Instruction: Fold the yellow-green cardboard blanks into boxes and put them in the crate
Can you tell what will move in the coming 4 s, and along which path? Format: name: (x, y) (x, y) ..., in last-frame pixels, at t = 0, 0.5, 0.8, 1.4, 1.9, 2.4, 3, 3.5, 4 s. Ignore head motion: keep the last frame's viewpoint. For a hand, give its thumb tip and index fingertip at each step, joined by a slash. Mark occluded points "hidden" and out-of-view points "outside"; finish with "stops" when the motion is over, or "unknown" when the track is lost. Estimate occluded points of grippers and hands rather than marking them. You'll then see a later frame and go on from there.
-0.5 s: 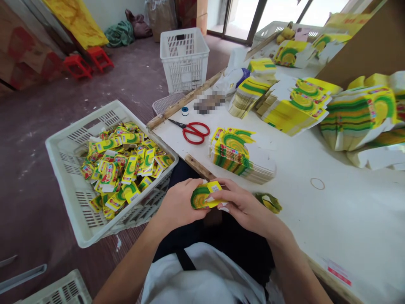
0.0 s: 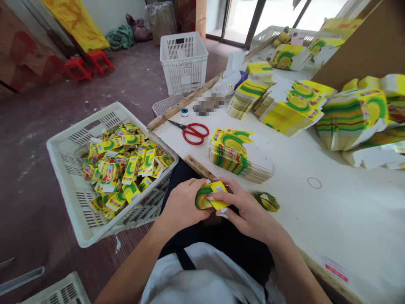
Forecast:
yellow-green cardboard box: (211, 196) (209, 194) (214, 192) (194, 178) (128, 164) hidden hidden hidden hidden
yellow-green cardboard box: hidden hidden hidden (239, 149) (232, 144) (179, 181) (191, 185) (193, 186) (196, 205)
left hand: (208, 208)/(210, 187) (205, 205)/(208, 184) (208, 204)/(210, 182) (191, 184)/(183, 165) (181, 175)/(173, 165) (169, 173)/(186, 166) (194, 200)/(186, 174) (174, 199)/(161, 154) (207, 219)/(210, 189)
right hand: (221, 206)/(207, 200) (218, 205)/(207, 197) (215, 203)/(212, 185) (216, 187)/(221, 162) (243, 156)/(245, 152) (195, 200)/(202, 197) (201, 195)/(206, 190) (221, 186)/(210, 189) (218, 191)/(203, 200)

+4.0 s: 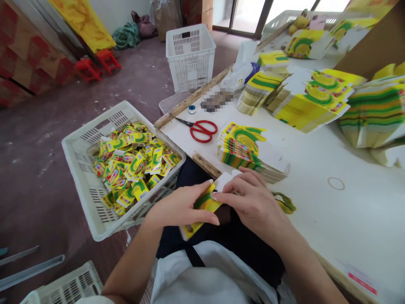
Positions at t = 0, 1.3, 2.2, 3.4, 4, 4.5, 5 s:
yellow-green cardboard box: (206, 205) (214, 190) (216, 196) (144, 159) stops
yellow-green cardboard box: hidden hidden (251, 145) (244, 140) (186, 174) (199, 172) (215, 179)
left hand: (218, 220)/(220, 189) (212, 202)/(211, 180) (215, 210)/(216, 188) (185, 177)/(179, 168) (174, 163)/(195, 160) (190, 165)/(206, 165) (192, 191)/(184, 157)
right hand: (228, 191)/(213, 200) (222, 192)/(213, 169) (229, 205)/(218, 198) (255, 157)/(255, 144) (207, 197)/(210, 181) (201, 194)/(211, 180) (234, 182)/(219, 184)

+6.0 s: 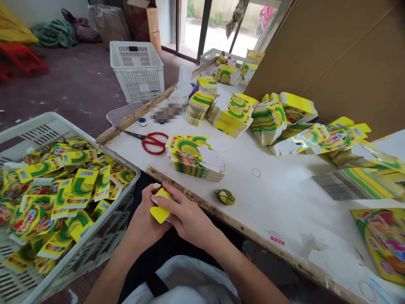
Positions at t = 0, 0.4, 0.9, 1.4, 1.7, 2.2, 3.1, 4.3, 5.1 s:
yellow-green cardboard box: (161, 206) (169, 204) (170, 205) (171, 201) (84, 182) (89, 178) stops
yellow-green cardboard box: hidden hidden hidden (190, 152) (188, 148) (185, 149) (120, 240) (182, 209) (170, 204)
left hand: (168, 213)/(162, 190) (170, 215)/(164, 189) (166, 218)/(164, 194) (163, 211)/(161, 190) (112, 187)/(63, 175) (144, 197)/(131, 184) (87, 236)/(121, 223) (181, 226)/(176, 196) (174, 219)/(165, 185)
right hand: (166, 215)/(148, 201) (175, 212)/(161, 210) (179, 215)/(169, 209) (171, 213)/(173, 184) (202, 162)/(201, 147) (199, 163)/(192, 150) (138, 275)/(139, 250) (175, 202)/(176, 178) (180, 208)/(164, 210)

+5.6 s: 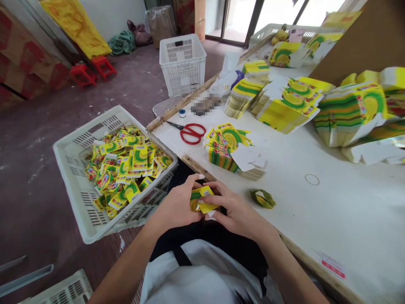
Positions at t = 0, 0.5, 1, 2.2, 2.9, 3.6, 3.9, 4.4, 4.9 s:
yellow-green cardboard box: (204, 199) (208, 194) (208, 189) (142, 157) stops
yellow-green cardboard box: hidden hidden (233, 141) (226, 143) (221, 141) (223, 141) (222, 139) (175, 160) (167, 175)
left hand: (202, 213)/(204, 179) (208, 207)/(208, 177) (205, 199)/(205, 177) (163, 180)/(158, 172) (166, 191)/(162, 181) (172, 197)/(169, 186) (172, 197)/(170, 186) (169, 191)/(175, 162) (143, 166)/(170, 167)
right hand: (211, 210)/(196, 205) (214, 199)/(206, 194) (212, 195)/(212, 177) (233, 156)/(231, 145) (233, 158)/(231, 145) (232, 157)/(230, 145) (230, 157)/(232, 144) (197, 175)/(200, 161) (183, 195)/(179, 183)

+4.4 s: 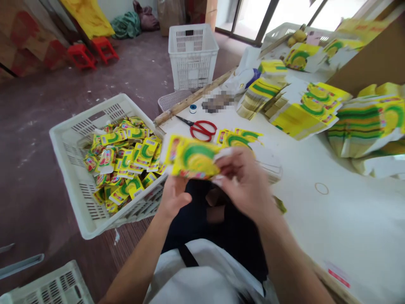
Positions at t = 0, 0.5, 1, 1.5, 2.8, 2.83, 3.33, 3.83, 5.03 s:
yellow-green cardboard box: (194, 159) (178, 173) (194, 185) (216, 197) (204, 184) (204, 184) (204, 185) (147, 149) (147, 149)
yellow-green cardboard box: hidden (241, 144) (241, 144) (241, 144) (241, 144) (241, 144) (241, 144) (234, 143) (191, 172)
left hand: (189, 192)/(190, 160) (160, 162)/(184, 165) (150, 189)/(163, 151) (216, 209)/(217, 178) (202, 197)/(201, 169) (202, 198)/(201, 170) (200, 191)/(196, 169) (184, 173)/(169, 156) unknown
right hand: (216, 176)/(221, 161) (195, 195)/(192, 183) (225, 184)/(208, 186) (212, 185)/(204, 166) (220, 189)/(208, 182) (220, 189)/(208, 184) (212, 191)/(217, 165) (252, 157)/(247, 142) (207, 192)/(205, 180)

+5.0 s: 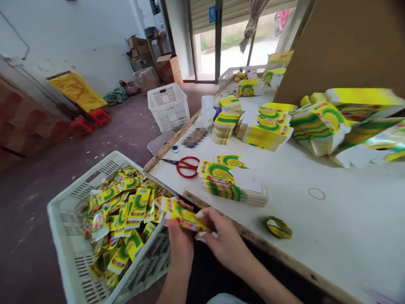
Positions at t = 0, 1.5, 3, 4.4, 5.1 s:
yellow-green cardboard box: (185, 216) (209, 231) (146, 202) hidden hidden
right hand: (204, 237)/(198, 224) (215, 227)/(197, 210) (235, 194)/(231, 184) (241, 188)/(235, 179) (239, 186)/(236, 178)

